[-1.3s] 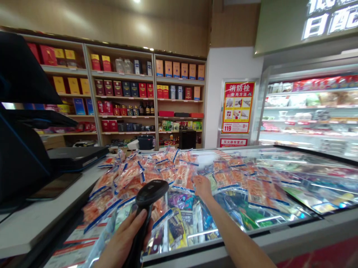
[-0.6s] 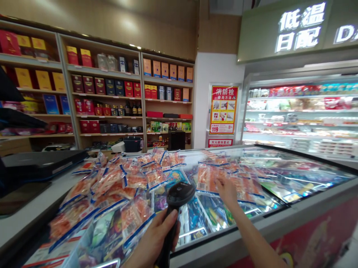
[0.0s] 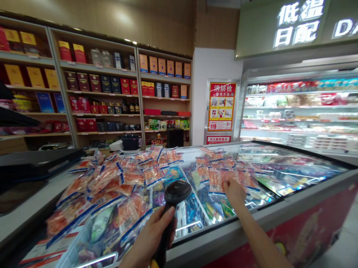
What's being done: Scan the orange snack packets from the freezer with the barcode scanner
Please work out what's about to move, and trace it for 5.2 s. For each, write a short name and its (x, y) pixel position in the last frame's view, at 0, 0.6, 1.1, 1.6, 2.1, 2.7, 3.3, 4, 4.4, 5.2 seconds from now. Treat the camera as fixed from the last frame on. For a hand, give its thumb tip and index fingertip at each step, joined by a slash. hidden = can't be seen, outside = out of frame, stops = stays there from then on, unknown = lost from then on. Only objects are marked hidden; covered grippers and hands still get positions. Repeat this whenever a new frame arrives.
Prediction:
black handheld barcode scanner: (173, 204) (125, 219) (66, 244) (109, 222) (155, 207) (152, 202) (137, 203) (116, 208) (109, 210) (151, 202)
orange snack packet with blue edges: (220, 181) (215, 186) (215, 186) (215, 186) (215, 186) (215, 186) hidden hidden hidden hidden
orange snack packet with blue edges: (132, 213) (132, 213) (113, 225) (166, 180) (195, 170) (203, 175) (209, 176) (207, 182) stops
orange snack packet with blue edges: (152, 175) (152, 175) (152, 175) (152, 175) (152, 175) (152, 175) (152, 175) (152, 175) (151, 177) (191, 162)
left hand: (175, 207)/(175, 221) (127, 223)/(128, 232) (70, 249)/(77, 261) (112, 226)/(115, 241) (157, 212)/(157, 226) (155, 203)/(155, 216) (141, 205)/(141, 218) (120, 208)/(122, 223) (110, 212)/(112, 229) (151, 208)/(150, 225)
right hand: (226, 182)/(227, 186) (189, 187)/(188, 183) (140, 201)/(144, 211) (182, 176)/(181, 176) (203, 172)/(202, 172) (210, 175)/(210, 175) (197, 181)/(196, 175) (173, 176)/(173, 173) (162, 176)/(161, 178) (199, 168)/(198, 170)

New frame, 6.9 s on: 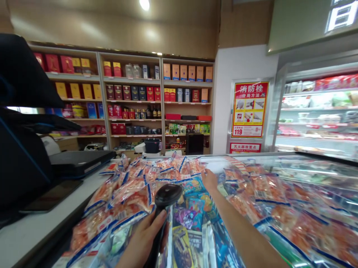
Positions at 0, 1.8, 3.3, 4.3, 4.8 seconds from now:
black handheld barcode scanner: (163, 208) (192, 236) (175, 203) hidden (180, 222)
orange snack packet with blue edges: (196, 167) (227, 176) hidden hidden hidden
orange snack packet with blue edges: hidden (203, 168) (203, 168) (207, 169) (218, 177)
left hand: (167, 211)/(168, 227) (195, 246)/outside (177, 206)/(178, 222) unknown
right hand: (203, 172)/(205, 170) (237, 188)/(233, 187) (220, 174)/(216, 171) (214, 175)/(214, 176) (227, 188)/(226, 190)

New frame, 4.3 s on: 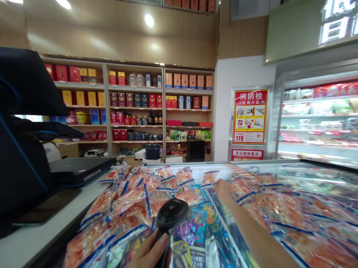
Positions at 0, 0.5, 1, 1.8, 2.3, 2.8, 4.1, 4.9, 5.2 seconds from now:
black handheld barcode scanner: hidden (183, 240) (193, 249) (173, 233) (147, 244) (138, 247) (188, 238) (155, 231) (140, 231)
orange snack packet with blue edges: (210, 178) (222, 188) (227, 190) (234, 193) (232, 195) (232, 195) hidden hidden hidden
orange snack packet with blue edges: (190, 197) (190, 197) (190, 197) (190, 197) (190, 197) (189, 204) (239, 187) (230, 191) (230, 191)
right hand: (218, 184)/(217, 185) (231, 199)/(231, 201) unknown

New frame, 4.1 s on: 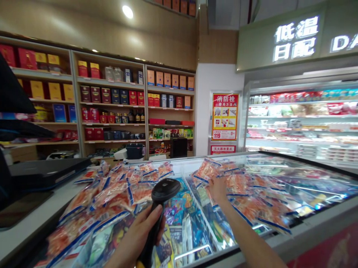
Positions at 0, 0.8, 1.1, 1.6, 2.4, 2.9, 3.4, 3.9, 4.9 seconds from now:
black handheld barcode scanner: (161, 203) (137, 205) (124, 208) (115, 209) (149, 207) (163, 207) (154, 208) (136, 209) (125, 204)
orange snack packet with blue edges: (207, 173) (202, 178) (202, 178) (202, 178) hidden hidden hidden hidden hidden
orange snack packet with blue edges: (165, 169) (165, 169) (165, 169) (170, 172) (179, 177) (196, 182) (200, 180) (195, 182) hidden
left hand: (163, 207)/(164, 221) (139, 208)/(141, 223) (128, 209)/(129, 225) (118, 209)/(118, 226) (151, 209)/(151, 223) (167, 208)/(165, 222) (158, 208)/(157, 221) (141, 209)/(141, 223) (127, 205)/(130, 217)
right hand: (210, 180)/(209, 182) (213, 177)/(213, 171) (183, 179)/(183, 177) unknown

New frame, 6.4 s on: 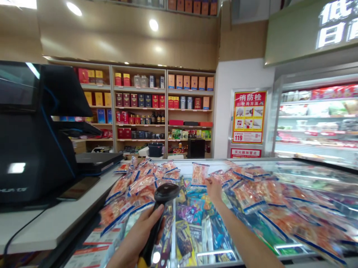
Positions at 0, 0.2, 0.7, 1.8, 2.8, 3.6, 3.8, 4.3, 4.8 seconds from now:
black handheld barcode scanner: (162, 204) (172, 208) (183, 212) (155, 200) (143, 202) (166, 202) (175, 199) (177, 201) (176, 193)
orange snack packet with blue edges: (200, 174) (209, 176) (220, 180) (212, 186) (212, 186) hidden hidden hidden hidden
orange snack packet with blue edges: (167, 186) (167, 186) (167, 186) (167, 186) hidden (195, 178) (197, 181) (201, 181) (207, 173)
left hand: (166, 205)/(165, 219) (174, 209)/(173, 224) (184, 214)/(183, 228) (157, 199)/(157, 210) (145, 202)/(145, 213) (168, 204)/(167, 216) (176, 202)/(177, 213) (179, 204)/(179, 219) (178, 194)/(179, 204)
right hand: (207, 181)/(205, 182) (216, 182)/(214, 183) (227, 186)/(225, 187) (183, 188)/(183, 188) unknown

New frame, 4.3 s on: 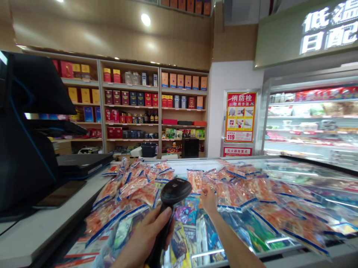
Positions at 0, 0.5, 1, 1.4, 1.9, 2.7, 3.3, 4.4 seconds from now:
black handheld barcode scanner: (171, 205) (170, 195) (146, 199) (99, 209) (87, 215) (151, 206) (156, 208) (162, 204)
orange snack packet with blue edges: (195, 181) (201, 173) (217, 174) (216, 175) (216, 175) hidden hidden hidden
orange snack packet with blue edges: hidden hidden hidden (139, 197) (133, 196) (192, 193) (199, 185) (208, 186)
left hand: (172, 208)/(173, 224) (172, 197)/(172, 207) (151, 199)/(151, 209) (106, 209)/(105, 221) (92, 215)/(95, 229) (152, 209)/(153, 224) (157, 210)/(157, 221) (163, 208)/(163, 219)
right hand: (203, 191)/(202, 192) (208, 182)/(208, 183) (223, 173)/(225, 172) (172, 177)/(171, 179) (146, 188)/(143, 182) (204, 185)/(201, 184) (210, 180)/(208, 178) (220, 179)/(213, 176)

